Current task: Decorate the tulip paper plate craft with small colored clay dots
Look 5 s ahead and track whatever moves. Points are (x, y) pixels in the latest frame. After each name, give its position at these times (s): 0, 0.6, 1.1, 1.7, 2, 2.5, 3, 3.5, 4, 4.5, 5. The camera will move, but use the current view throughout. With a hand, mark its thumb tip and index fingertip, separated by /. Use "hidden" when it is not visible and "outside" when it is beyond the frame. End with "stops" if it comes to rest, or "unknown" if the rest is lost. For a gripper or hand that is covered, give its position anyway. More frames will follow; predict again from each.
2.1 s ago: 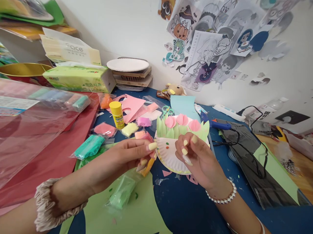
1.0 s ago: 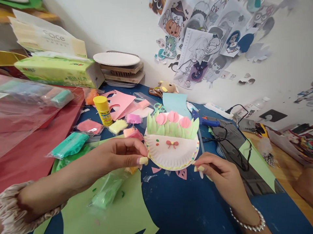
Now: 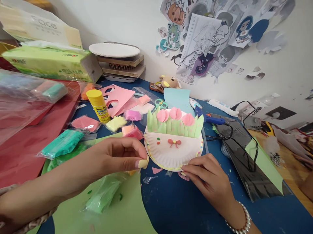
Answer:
left hand: (149, 161)/(143, 164) (149, 162)/(144, 165) (149, 164)/(144, 166) (149, 163)/(143, 164) (151, 167)/(150, 169) (150, 166)/(148, 168) (145, 152)/(140, 155) (140, 135)/(128, 156) (142, 141)/(131, 150) (143, 145)/(139, 150) (142, 141)/(134, 157)
right hand: (187, 170)/(182, 169) (184, 170)/(185, 164) (183, 167)/(189, 163) (182, 167)/(188, 162) (181, 167)/(187, 163) (180, 169)/(188, 163) (256, 168)/(222, 155) (250, 164)/(218, 158) (245, 163)/(213, 158) stops

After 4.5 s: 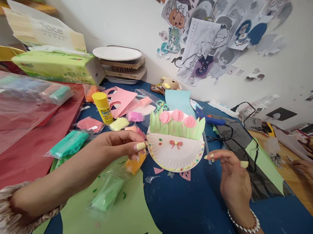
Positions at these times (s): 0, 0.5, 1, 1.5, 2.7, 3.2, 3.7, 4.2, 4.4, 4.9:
left hand: (146, 145)/(142, 150) (145, 141)/(137, 157) (145, 140)/(143, 160) (146, 154)/(151, 154) (142, 136)/(147, 155) (142, 136)/(146, 160) (143, 137)/(147, 162) (141, 160)/(148, 166) (143, 162)/(151, 166) (145, 165)/(152, 165)
right hand: (245, 164)/(214, 159) (244, 163)/(213, 158) (213, 157)/(206, 157) (145, 159)/(145, 148) (161, 162)/(158, 165) (159, 161)/(157, 160) (160, 160)/(165, 154) (159, 159)/(164, 153) (160, 159)/(165, 156) (159, 161)/(165, 157)

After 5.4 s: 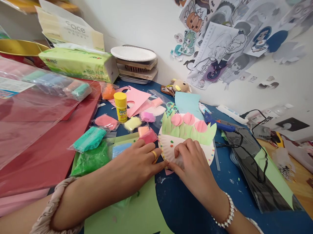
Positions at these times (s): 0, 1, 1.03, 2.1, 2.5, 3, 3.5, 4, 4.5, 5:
left hand: (157, 167)/(168, 165) (157, 167)/(168, 165) (157, 167)/(169, 164) (158, 164)/(163, 162) (164, 180)/(164, 172) stops
right hand: (171, 162)/(177, 159) (171, 161)/(179, 158) (171, 161)/(179, 159) (184, 169)/(177, 165) (175, 177)/(168, 162) (173, 177)/(168, 162) (174, 176)/(168, 162) (173, 176)/(168, 163) (174, 178)/(169, 162) (171, 180)/(167, 163)

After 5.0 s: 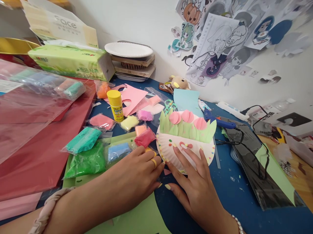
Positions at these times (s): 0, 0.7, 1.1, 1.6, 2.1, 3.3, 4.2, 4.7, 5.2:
left hand: (161, 180)/(161, 172) (161, 179)/(162, 172) (160, 179)/(161, 173) (162, 179)/(161, 173) (160, 179)/(161, 171) (161, 179)/(164, 171) (149, 138)/(150, 133) (145, 139)/(150, 131) (143, 142)/(148, 129)
right hand: (170, 180)/(166, 163) (170, 179)/(166, 161) (171, 179)/(165, 162) (171, 180)/(166, 163) (172, 180)/(167, 163) (170, 181)/(167, 165) (233, 140)/(225, 147) (216, 134)/(209, 136) (214, 135)/(209, 144)

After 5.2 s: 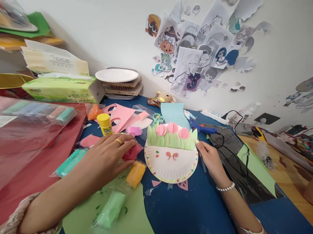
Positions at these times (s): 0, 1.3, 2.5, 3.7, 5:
tulip paper plate craft: (171, 152) (197, 140) (198, 140) (208, 138) (203, 139)
red clay packet: (133, 152) (119, 145) (155, 132) stops
peach clay packet: (130, 146) (130, 146) (135, 147) (159, 130) (159, 130)
magenta clay packet: (134, 131) (134, 131) (134, 131) (140, 133) (143, 140)
left hand: (134, 157)/(137, 144) (119, 146)/(124, 135) (132, 152)/(134, 139) (134, 132)/(135, 132) (136, 145)/(143, 134)
right hand: (196, 143)/(195, 151) (214, 140)/(212, 140) (217, 140)/(216, 140) (226, 140)/(223, 138) (223, 141)/(221, 140)

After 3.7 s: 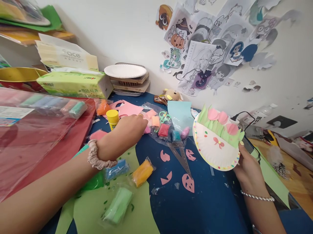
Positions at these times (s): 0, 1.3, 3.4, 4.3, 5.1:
tulip paper plate craft: (217, 139) (211, 141) (196, 149) (191, 152) (186, 156)
magenta clay packet: (147, 130) (150, 138) (157, 123) stops
pink clay packet: (98, 135) (98, 135) (98, 135) (105, 138) (95, 140)
left hand: (141, 129)/(141, 129) (143, 142)/(150, 132) (69, 146)/(82, 142) (108, 134)/(102, 130) (105, 133)/(97, 142)
right hand: (236, 142)/(232, 140) (233, 143)/(230, 142) (218, 144)/(215, 143) (215, 145)/(211, 144) (209, 146)/(205, 146)

